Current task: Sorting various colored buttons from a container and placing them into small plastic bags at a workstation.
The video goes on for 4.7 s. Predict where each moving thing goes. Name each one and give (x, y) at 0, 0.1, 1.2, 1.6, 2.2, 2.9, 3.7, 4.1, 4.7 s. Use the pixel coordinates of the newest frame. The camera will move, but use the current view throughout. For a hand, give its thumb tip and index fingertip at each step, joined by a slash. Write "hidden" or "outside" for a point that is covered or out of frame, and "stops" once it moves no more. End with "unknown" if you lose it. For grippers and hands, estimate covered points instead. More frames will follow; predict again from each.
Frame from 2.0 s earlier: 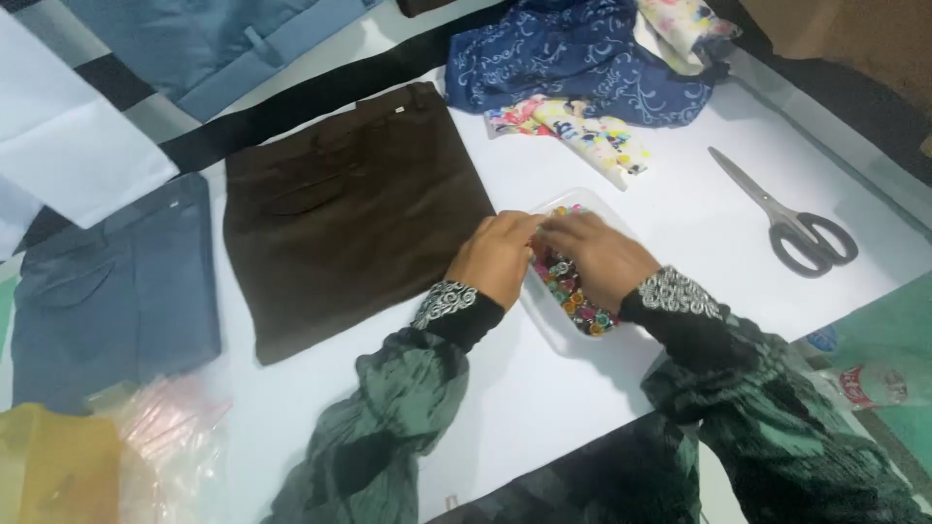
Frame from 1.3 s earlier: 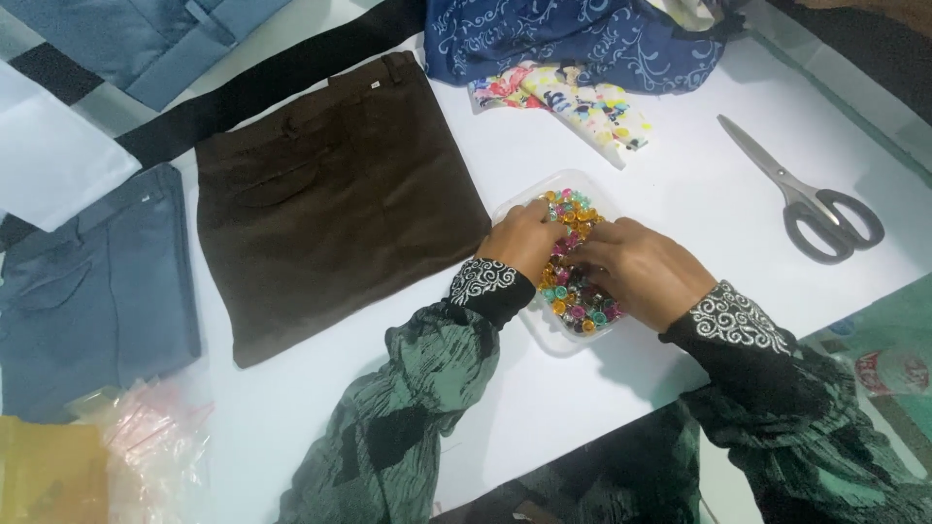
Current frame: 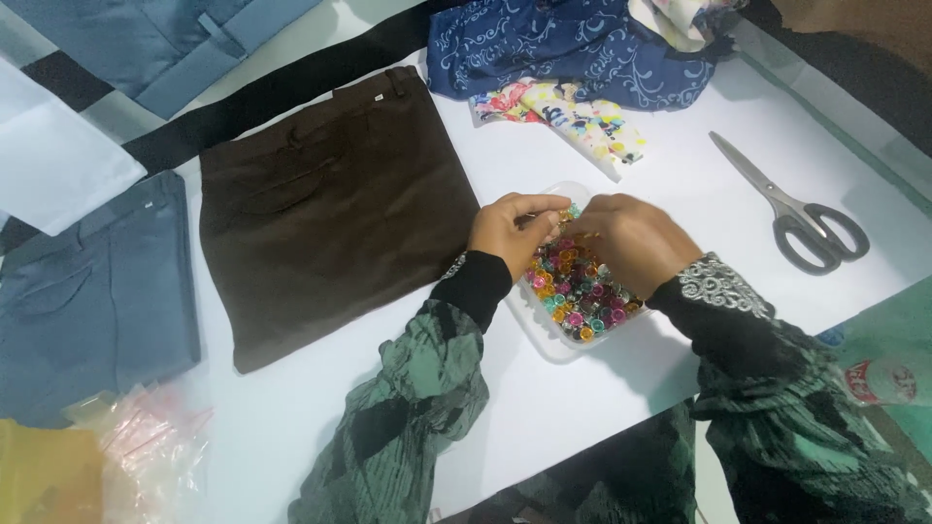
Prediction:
left hand: (554, 218)/(565, 202) (548, 212)/(561, 192) (548, 275)/(541, 269) (547, 237)/(548, 238) (544, 237)/(547, 232) (553, 258)/(554, 250) (370, 374)/(365, 357) (356, 384)/(329, 330) (364, 385)/(333, 328)
right hand: (581, 243)/(571, 237) (573, 252)/(562, 246) (566, 261)/(557, 258) (577, 239)/(563, 231) (586, 241)/(577, 224) (577, 252)/(565, 238) (372, 359)/(363, 356) (354, 361)/(337, 354) (355, 370)/(339, 343)

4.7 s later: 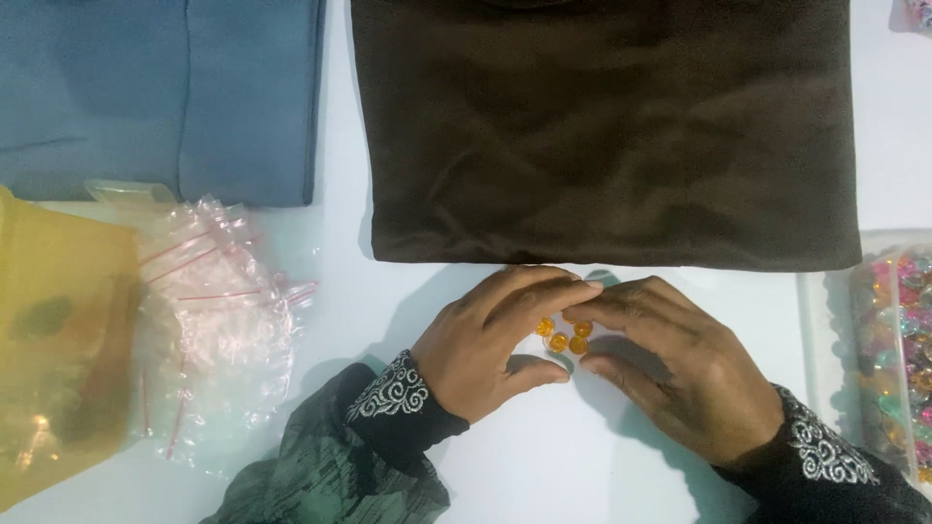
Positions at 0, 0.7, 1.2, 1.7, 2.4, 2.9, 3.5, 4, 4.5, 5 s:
left hand: (566, 375)/(585, 289) (599, 416)/(604, 286) (849, 480)/(903, 430) (880, 273)/(884, 262) outside outside outside outside (556, 362)/(569, 348) (550, 397)/(567, 312)
right hand: (585, 366)/(574, 310) (606, 384)/(602, 328) outside outside outside outside outside outside (631, 355)/(606, 341) (625, 366)/(608, 333)

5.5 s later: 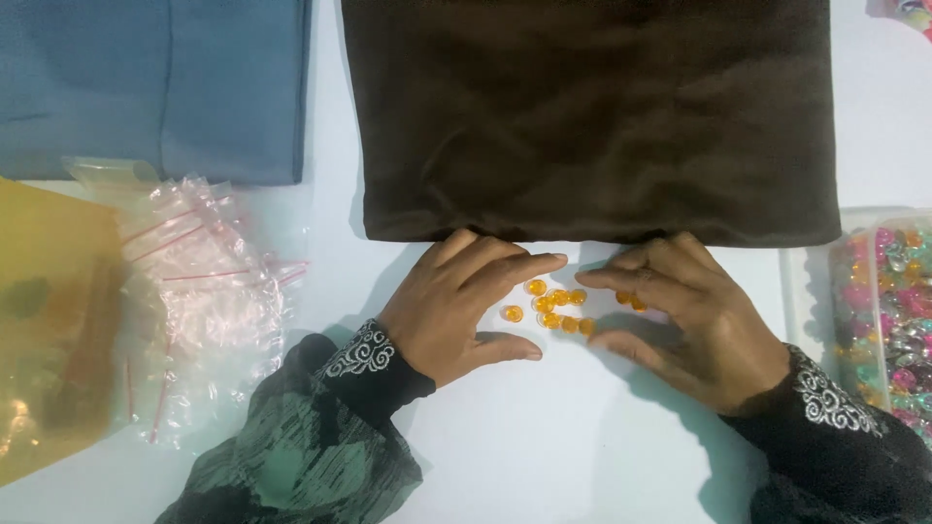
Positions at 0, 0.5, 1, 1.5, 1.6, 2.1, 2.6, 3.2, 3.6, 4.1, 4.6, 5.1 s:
bunch of orange buttons: (561, 307) (561, 307) (566, 305) (561, 305) (561, 305) (541, 306) (565, 302) (591, 297) stops
left hand: (539, 353)/(555, 261) (543, 353)/(556, 262) (543, 354)/(560, 261) (542, 354)/(560, 259) (543, 354)/(557, 259) (541, 357)/(556, 255) (535, 399)/(541, 222) (544, 330)/(566, 274) (541, 331)/(565, 276) (555, 320)/(576, 270) (514, 464)/(499, 384) (261, 376)/(123, 319)
right hand: (596, 346)/(583, 274) (577, 329)/(578, 289) (582, 336)/(585, 277) (573, 319)/(573, 290) (573, 323)/(575, 284) (545, 328)/(547, 292) (514, 343)/(505, 311) (637, 342)/(629, 253) (612, 324)/(595, 260) (632, 264)/(605, 238) (637, 244)/(624, 221) (234, 343)/(176, 317)

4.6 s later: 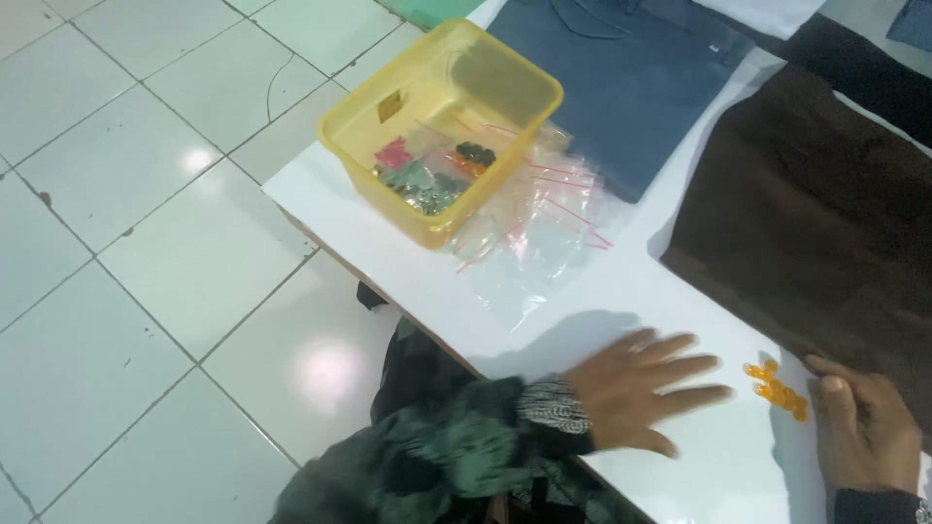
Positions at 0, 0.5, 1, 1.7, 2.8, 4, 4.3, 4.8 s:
small clear zip bag: hidden (554, 246) (559, 248) (674, 315) (779, 337) (771, 353) (770, 360) (769, 349)
left hand: (675, 458)/(729, 389) (546, 291)/(534, 208) (545, 290)/(532, 203) (631, 325)/(636, 262) (794, 349)/(765, 334) (761, 374)/(802, 355) (763, 384)/(793, 345) (779, 364)/(786, 347)
right hand: (834, 377)/(816, 364) (600, 260)/(603, 227) (588, 217)/(588, 208) (740, 314)/(740, 313) (808, 346)/(813, 337) (770, 357)/(773, 354) (746, 378)/(775, 365) (767, 367)/(767, 349)

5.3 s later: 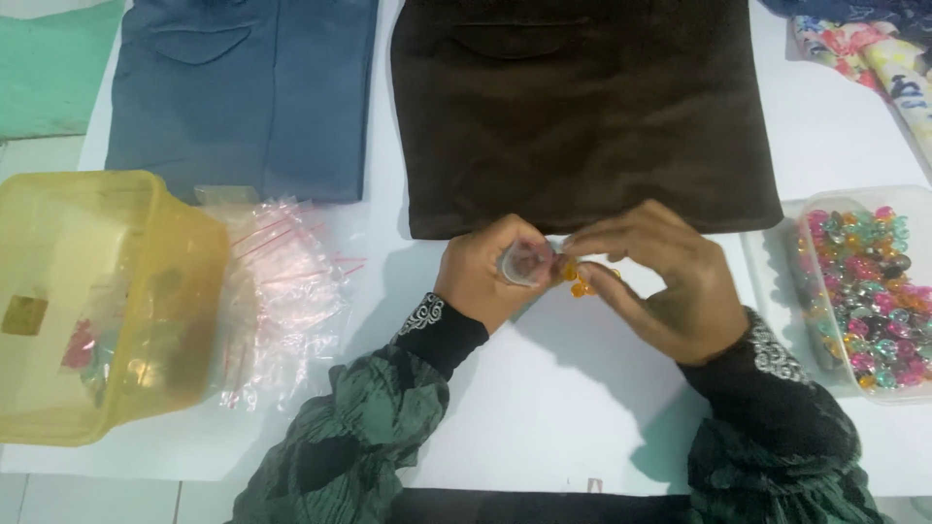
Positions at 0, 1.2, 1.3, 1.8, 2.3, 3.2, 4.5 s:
small clear zip bag: (526, 263) (537, 283) (528, 270) (523, 266) (532, 275) (518, 266) (510, 254)
bunch of orange buttons: (575, 278) (575, 278) (575, 278) (565, 285) (540, 295) stops
left hand: (555, 268)/(543, 257) (567, 284)/(552, 279) (562, 276)/(549, 271) (560, 275)/(542, 267) (565, 288)/(550, 278) (560, 274)/(535, 269) (536, 257)/(531, 251)
right hand: (579, 267)/(570, 251) (555, 277)/(547, 272) (588, 254)/(578, 245) (581, 291)/(573, 283) (572, 261)/(575, 256) (575, 267)/(563, 260) (568, 288)/(559, 285)

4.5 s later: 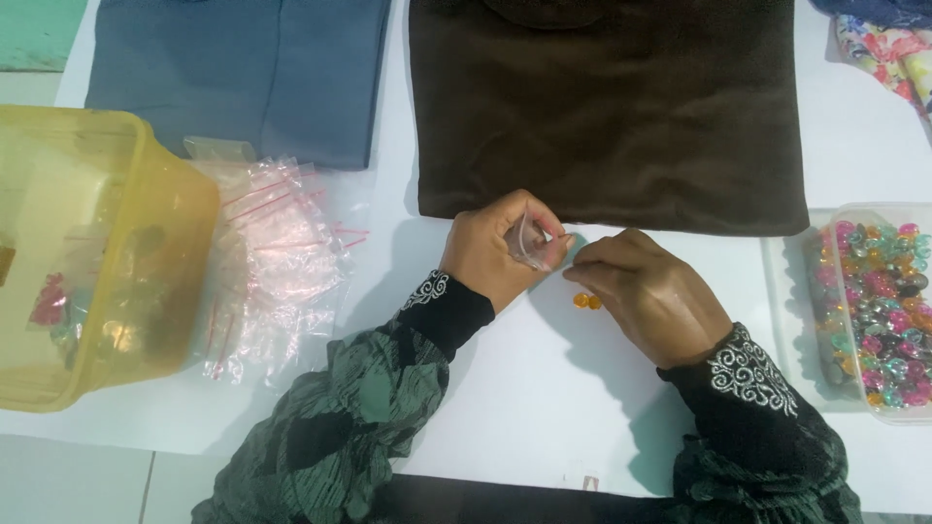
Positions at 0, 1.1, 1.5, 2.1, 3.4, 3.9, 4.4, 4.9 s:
small clear zip bag: (530, 242) (530, 239) (559, 271) (580, 276) (585, 257) (619, 215) (616, 213) (607, 221)
bunch of orange buttons: (587, 301) hidden hidden hidden (573, 272) (591, 257) (583, 255) (567, 277)
left hand: (556, 247)/(553, 240) (570, 247)/(546, 245) (578, 293)/(572, 274) (609, 317)/(606, 239) (586, 246)/(587, 242) (601, 274)/(600, 242) (598, 274)/(591, 223) (588, 277)/(589, 184)
right hand: (585, 282)/(576, 278) (577, 307)/(565, 298) (588, 279)/(589, 269) (604, 279)/(607, 264) (609, 250)/(614, 253) (633, 235)/(629, 239) (606, 253)/(610, 242) (596, 246)/(596, 238)

